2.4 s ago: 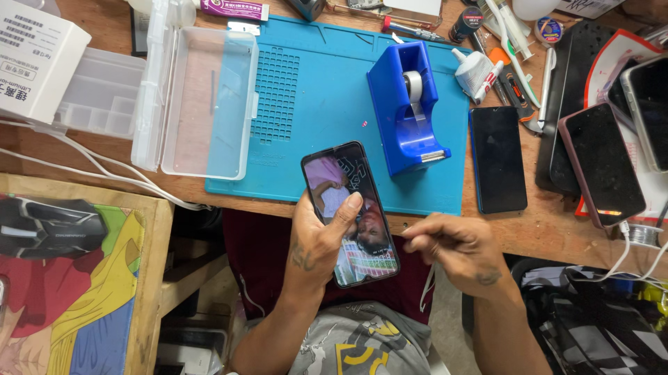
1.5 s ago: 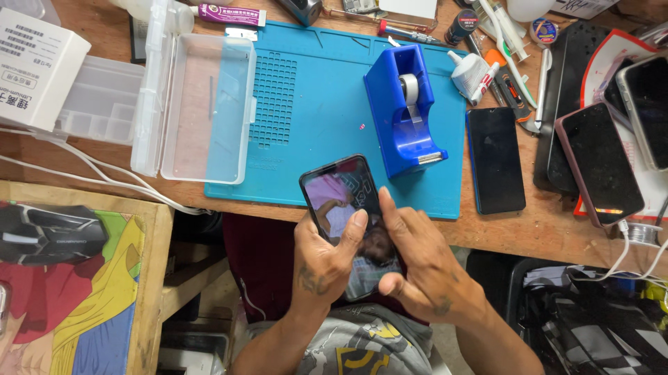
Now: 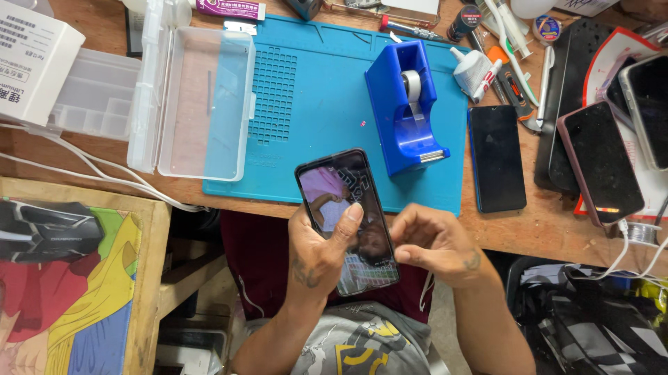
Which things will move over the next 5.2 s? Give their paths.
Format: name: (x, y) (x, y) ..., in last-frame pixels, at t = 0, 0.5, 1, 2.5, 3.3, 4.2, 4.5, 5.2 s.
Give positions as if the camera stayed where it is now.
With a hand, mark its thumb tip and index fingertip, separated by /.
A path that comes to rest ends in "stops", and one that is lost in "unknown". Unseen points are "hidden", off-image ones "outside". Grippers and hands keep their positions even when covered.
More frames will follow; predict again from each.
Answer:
black smartphone with photo wallpaper: (347, 222) (343, 217) (338, 214) (343, 217) (371, 231) (366, 229) (369, 235) (395, 264)
left hand: (359, 206)/(356, 214) (353, 203)/(351, 207) (350, 205)/(344, 202) (351, 205)/(347, 198) (340, 204)/(367, 214) (356, 205)/(369, 207) (395, 247)/(381, 202) (411, 284)/(410, 218)
right hand: (399, 248)/(399, 237) (398, 248)/(398, 229) (399, 225)/(402, 225) (435, 173)/(432, 173) (407, 243)/(418, 237) (402, 239)/(411, 231) (404, 243)/(414, 239) (407, 264)/(409, 245)

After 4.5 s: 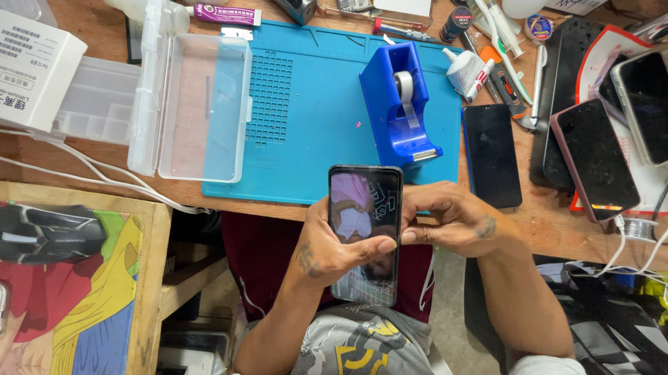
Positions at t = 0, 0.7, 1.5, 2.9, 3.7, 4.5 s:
black smartphone with photo wallpaper: (365, 234) (391, 262) (417, 242) (353, 207) (354, 208) (342, 206)
left hand: (391, 246)/(377, 202) (407, 281)/(406, 218) (358, 237)/(399, 234) (369, 209)/(363, 193) (378, 209)/(367, 196) (364, 203)/(357, 194)
right hand: (401, 242)/(411, 238) (404, 263)/(406, 245) (424, 216)/(450, 150) (426, 179)/(425, 179) (416, 286)/(440, 217) (398, 317)/(417, 216)

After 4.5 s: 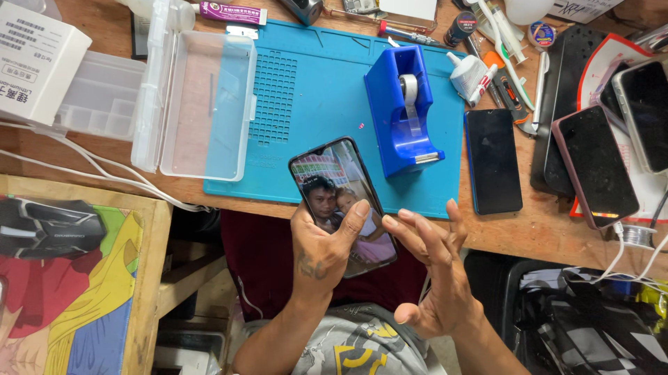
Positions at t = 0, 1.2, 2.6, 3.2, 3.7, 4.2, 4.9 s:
black smartphone with photo wallpaper: (343, 207) (355, 217) (354, 218) (352, 213) (355, 218) (359, 221) (376, 227)
left hand: (365, 204)/(358, 195) (379, 215)/(370, 210) (379, 220)/(373, 207) (377, 212)/(368, 204) (378, 219)/(370, 205) (379, 223)/(367, 208) (389, 226)/(387, 215)
right hand: (398, 320)/(418, 218) (474, 271)/(477, 206) (442, 299)/(427, 217) (480, 302)/(440, 232) (479, 295)/(440, 226) (428, 256)/(429, 248) (408, 245)/(422, 240)

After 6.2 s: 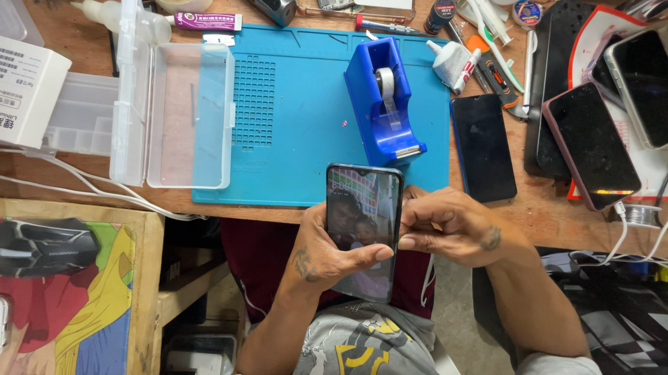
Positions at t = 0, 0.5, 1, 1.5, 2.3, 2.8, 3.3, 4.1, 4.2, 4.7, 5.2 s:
black smartphone with photo wallpaper: (362, 232) (372, 236) (379, 241) (330, 210) (317, 212) (314, 210) (312, 218) (313, 218) (313, 216) (321, 220) (321, 220)
left hand: (393, 253)/(381, 227) (393, 258)/(391, 221) (395, 260)/(394, 211) (355, 210)/(344, 196) (344, 208)/(334, 202) (338, 206)/(325, 195) (336, 211)/(327, 203) (339, 212)/(332, 206) (337, 214)/(330, 207) (349, 219)/(344, 221) (349, 219)/(344, 220)
right hand: (400, 249)/(414, 241) (408, 255)/(411, 248) (392, 230)/(398, 216) (411, 210)/(386, 210) (376, 234)/(369, 221) (380, 269)/(377, 233) (353, 280)/(361, 222) (385, 226)/(383, 207) (406, 217)/(396, 217) (364, 224)/(364, 234) (380, 217)/(372, 225)

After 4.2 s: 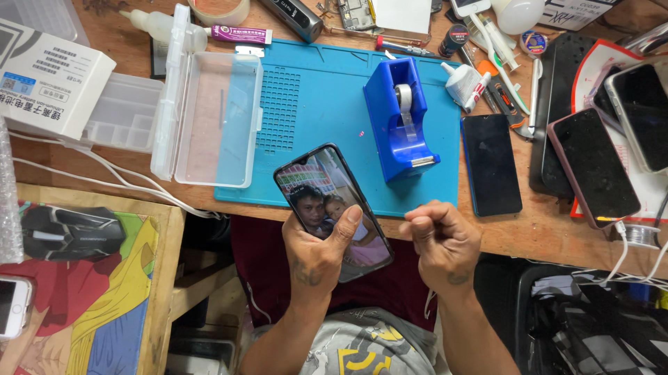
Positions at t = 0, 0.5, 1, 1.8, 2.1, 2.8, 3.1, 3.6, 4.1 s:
black smartphone with photo wallpaper: (333, 213) (340, 217) (340, 217) (342, 217) (342, 218) (341, 218) (329, 214) (346, 231) (369, 252)
left hand: (356, 211)/(349, 205) (366, 217)/(361, 219) (367, 217)/(361, 218) (366, 218)/(360, 217) (369, 219)/(364, 217) (366, 219)/(358, 210) (352, 209)/(344, 199) (369, 229)/(364, 215) (390, 256)/(386, 235)
right hand: (420, 219)/(409, 220) (380, 224)/(379, 234) (394, 219)/(386, 226) (397, 254)/(386, 232) (385, 237)/(386, 233) (412, 233)/(398, 226) (389, 273)/(381, 239) (379, 292)/(381, 210) (421, 235)/(410, 180)

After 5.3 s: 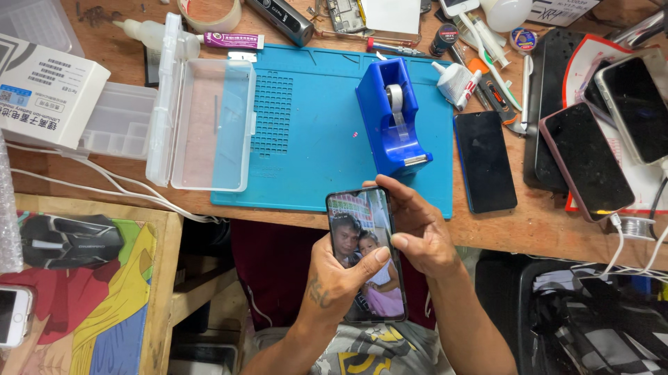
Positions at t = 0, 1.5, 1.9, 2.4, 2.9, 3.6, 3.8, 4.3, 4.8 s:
black smartphone with photo wallpaper: (366, 254) (341, 233) (326, 227) (321, 219) (322, 190) (326, 159) (324, 157) (337, 143) (330, 145)
left hand: (384, 252)/(378, 249) (364, 231)/(357, 229) (346, 222)/(339, 212) (340, 213)/(330, 201) (284, 181)/(328, 188) (282, 146)/(330, 135) (296, 137)/(323, 127) (343, 118)/(320, 109) (332, 145)/(298, 120)
right hand: (395, 237)/(380, 180) (432, 245)/(419, 251) (366, 282)/(364, 225) (362, 271)/(366, 214) (425, 236)/(413, 214) (471, 227)/(513, 172) (455, 226)/(513, 162) (370, 173)/(423, 117) (378, 177)/(426, 124)

